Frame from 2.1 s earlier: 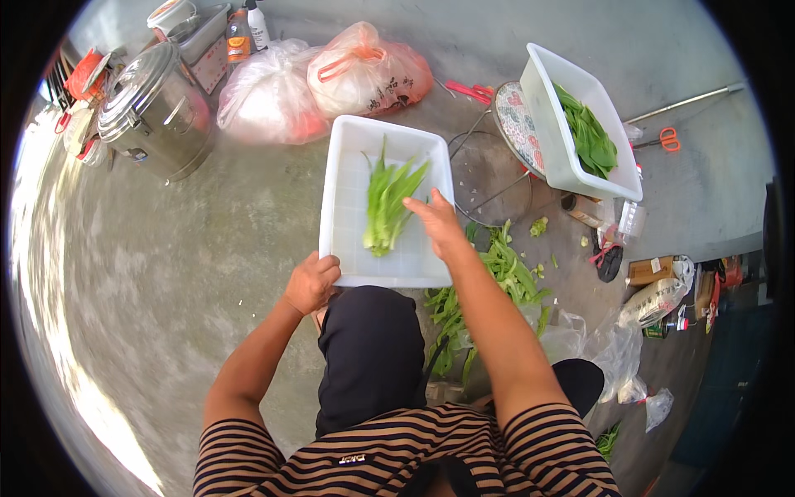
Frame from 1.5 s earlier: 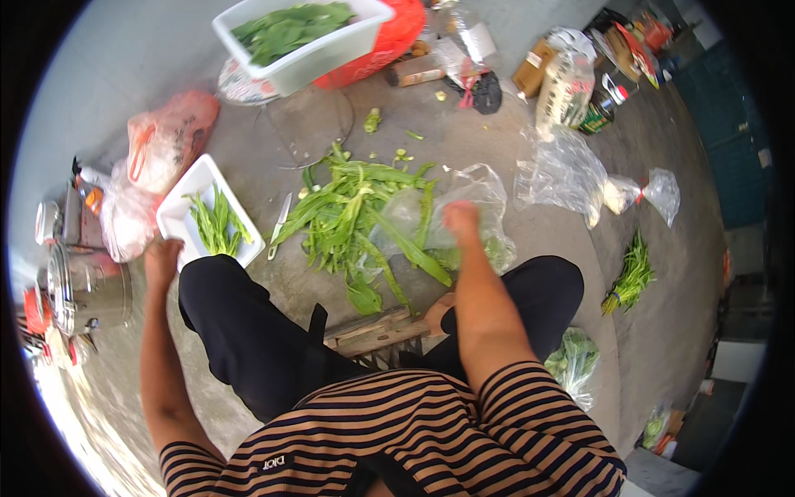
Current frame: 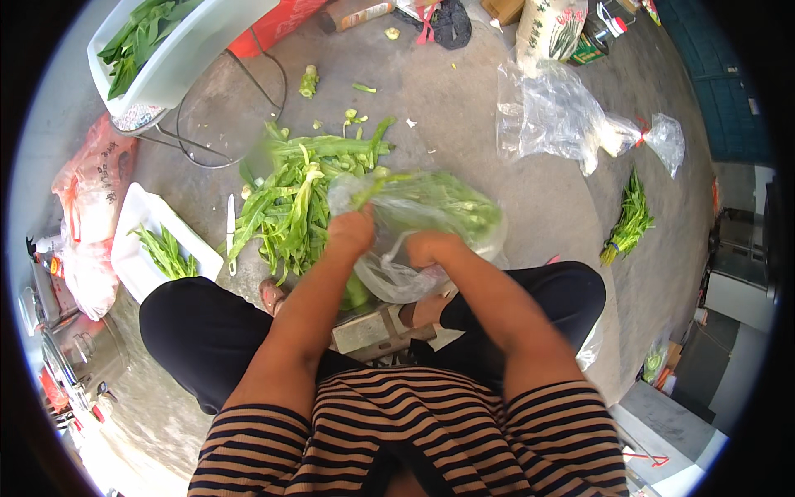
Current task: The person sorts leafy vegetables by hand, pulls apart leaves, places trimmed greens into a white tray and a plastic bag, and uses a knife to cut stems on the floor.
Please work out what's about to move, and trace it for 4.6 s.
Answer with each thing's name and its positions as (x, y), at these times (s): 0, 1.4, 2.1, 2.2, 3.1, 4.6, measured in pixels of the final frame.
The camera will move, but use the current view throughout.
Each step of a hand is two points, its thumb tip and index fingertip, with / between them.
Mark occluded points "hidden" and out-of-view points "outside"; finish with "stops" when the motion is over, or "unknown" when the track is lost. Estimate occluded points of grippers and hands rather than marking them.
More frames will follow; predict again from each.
clear plastic vegetable bag: (416, 234) (403, 228) (443, 207) (470, 265) (231, 314) (231, 314)
long leafy lettuce head with thick stem: (441, 209) (429, 211) (440, 154) (450, 143) (284, 143) (366, 167)
left hand: (367, 224)/(360, 221) (348, 179)/(338, 179) (356, 177)/(345, 139) (429, 170)/(415, 98) (225, 63)/(235, 55) (323, 100)/(327, 106)
right hand: (415, 253)/(415, 251) (408, 216)/(390, 184) (483, 150)/(478, 99) (474, 149)/(471, 94) (519, 106)/(523, 89) (370, 124)/(343, 101)

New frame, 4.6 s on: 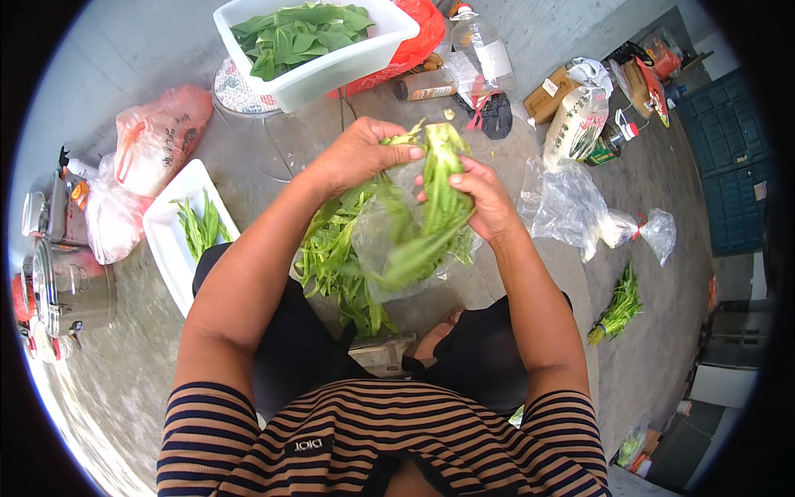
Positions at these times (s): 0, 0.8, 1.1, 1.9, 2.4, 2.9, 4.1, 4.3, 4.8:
long leafy lettuce head with thick stem: (437, 205) (432, 227) (446, 232) (420, 204) (422, 217) (442, 225) (439, 210) (429, 230) (412, 228)
left hand: (425, 153)/(421, 158) (413, 195)/(414, 189) (370, 184)/(368, 178) (429, 166)/(426, 167) (435, 175)/(437, 162) (358, 176)/(359, 168) (401, 190)/(407, 170) (440, 199)/(448, 190) (434, 181)/(420, 172)
right hand: (450, 177)/(431, 157) (437, 169)/(426, 154) (471, 170)/(440, 161) (443, 155)/(440, 123) (451, 163)/(436, 130) (520, 154)/(493, 116) (514, 149)/(483, 118) (505, 140)/(482, 111) (459, 137)/(462, 118)

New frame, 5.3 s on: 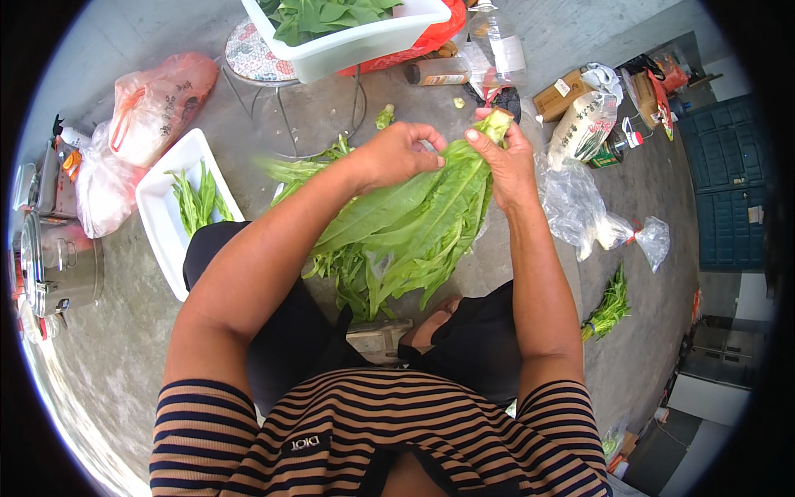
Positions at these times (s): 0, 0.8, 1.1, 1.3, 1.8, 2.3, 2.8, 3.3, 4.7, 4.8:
long leafy lettuce head with thick stem: (435, 211) (440, 219) (459, 229) (462, 225) (459, 229) (454, 225) (469, 216) (454, 219) (435, 213) (436, 212)
left hand: (443, 166)/(442, 160) (442, 180)/(436, 170) (389, 152)/(385, 141) (424, 167)/(425, 154) (474, 189)/(460, 178) (471, 178)/(465, 179) (472, 195)/(472, 198) (476, 181)/(472, 188) (452, 182)/(438, 175) (450, 180)/(438, 173)
right hand: (468, 132)/(480, 114) (455, 144)/(464, 124) (501, 138)/(488, 118) (514, 142)/(499, 123) (505, 153)/(494, 129) (501, 154)/(482, 127) (519, 156)/(505, 121) (511, 150)/(496, 121) (454, 139)/(469, 118) (451, 140)/(462, 118)

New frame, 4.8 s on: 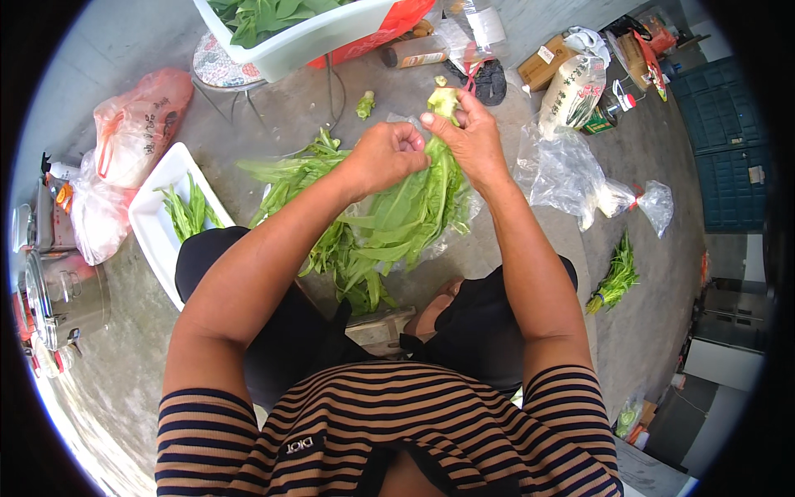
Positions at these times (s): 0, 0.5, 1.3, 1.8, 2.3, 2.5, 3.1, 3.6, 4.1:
long leafy lettuce head with thick stem: (420, 196) (439, 185) (430, 191) (434, 188) (429, 185) (440, 192) (433, 194) (430, 180) (437, 183)
bunch of loose lettuce leaves: hidden hidden (394, 180) (383, 187) (393, 175) (391, 159) (387, 164) (383, 160) (368, 181)
left hand: (430, 161)/(418, 155) (414, 155)/(397, 160) (426, 160)/(416, 164) (413, 168)/(403, 171) (427, 176)/(407, 144) (425, 174)/(414, 154) (415, 171)/(403, 158) (429, 160)/(419, 143) (421, 166)/(408, 163)
right hand: (426, 120)/(436, 95) (436, 122)/(448, 103) (431, 124)/(436, 122) (414, 135)/(443, 124) (439, 104)/(450, 108) (446, 111)/(444, 116) (420, 127)/(439, 110) (457, 112)/(458, 115) (449, 114)/(454, 118)

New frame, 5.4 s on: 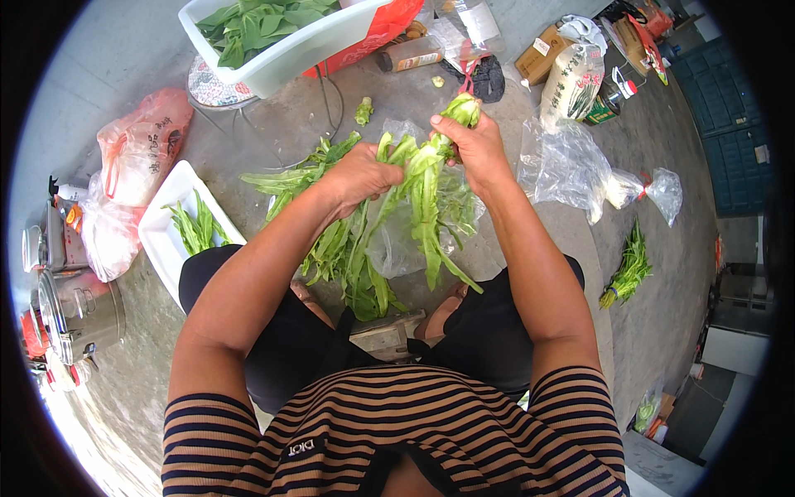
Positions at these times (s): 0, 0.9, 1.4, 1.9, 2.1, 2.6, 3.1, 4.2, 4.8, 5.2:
long leafy lettuce head with thick stem: (430, 184) (434, 182) (438, 170) (418, 179) (417, 182) (420, 185) (427, 185) (426, 183) (447, 179) (437, 173)
bunch of loose lettuce leaves: (370, 193) (363, 190) (336, 170) (375, 179) (370, 188) (373, 187) (370, 194) (382, 198) (336, 182) (315, 172)
left hand: (404, 179)/(406, 173) (410, 170)/(401, 177) (366, 155)/(354, 154) (412, 162)/(406, 153) (407, 165)/(403, 159) (405, 163)/(406, 160) (406, 174)/(400, 173) (427, 178)/(421, 162) (366, 158)/(358, 158) (327, 146)/(318, 152)
right hand: (436, 117)/(446, 119) (433, 127)/(442, 123) (475, 107)/(475, 100) (440, 113)/(440, 109) (424, 129)/(432, 118) (416, 135)/(431, 116) (415, 144)/(432, 120) (418, 133)/(435, 124) (455, 126)/(453, 110) (455, 131)/(451, 101)

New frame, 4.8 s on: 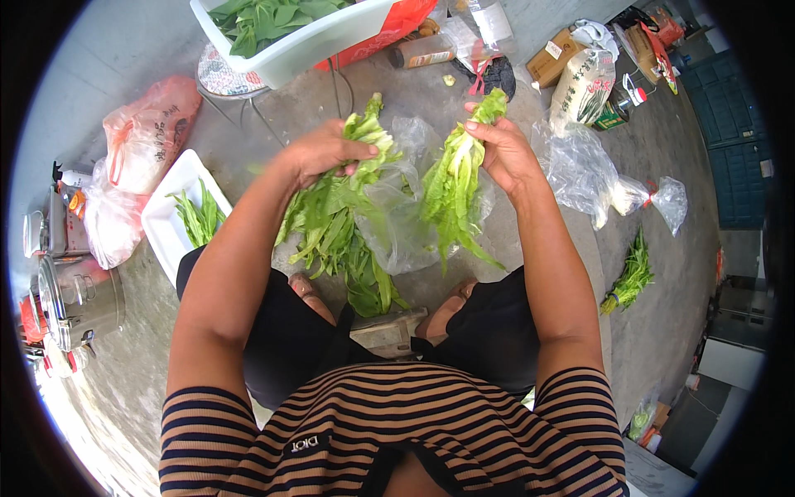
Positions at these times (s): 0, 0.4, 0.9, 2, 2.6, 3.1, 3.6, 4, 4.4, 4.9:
long leafy lettuce head with thick stem: (457, 178) (448, 172) (405, 195) (413, 197) (425, 186) (406, 193) (420, 174) (424, 192) (415, 195) (402, 206)
bunch of loose lettuce leaves: (345, 176) (324, 165) (338, 159) (349, 162) (353, 173) (342, 159) (318, 141) (298, 138) (302, 136) (290, 134)
left hand: (376, 154)/(368, 153) (338, 140)/(328, 146) (358, 106)/(357, 113) (353, 148)/(347, 135) (395, 146)/(386, 147) (367, 114)/(359, 120) (311, 90)/(312, 93) (278, 77)/(299, 75) (285, 72)/(305, 69) (261, 63)/(274, 59)
right hand: (467, 125)/(466, 109) (468, 130)/(464, 100) (377, 184)/(377, 163) (391, 178)/(392, 156) (409, 152)/(412, 136) (378, 184)/(390, 167) (390, 166)/(405, 149) (406, 158)/(416, 147) (388, 177)/(396, 160) (375, 189)/(385, 170)

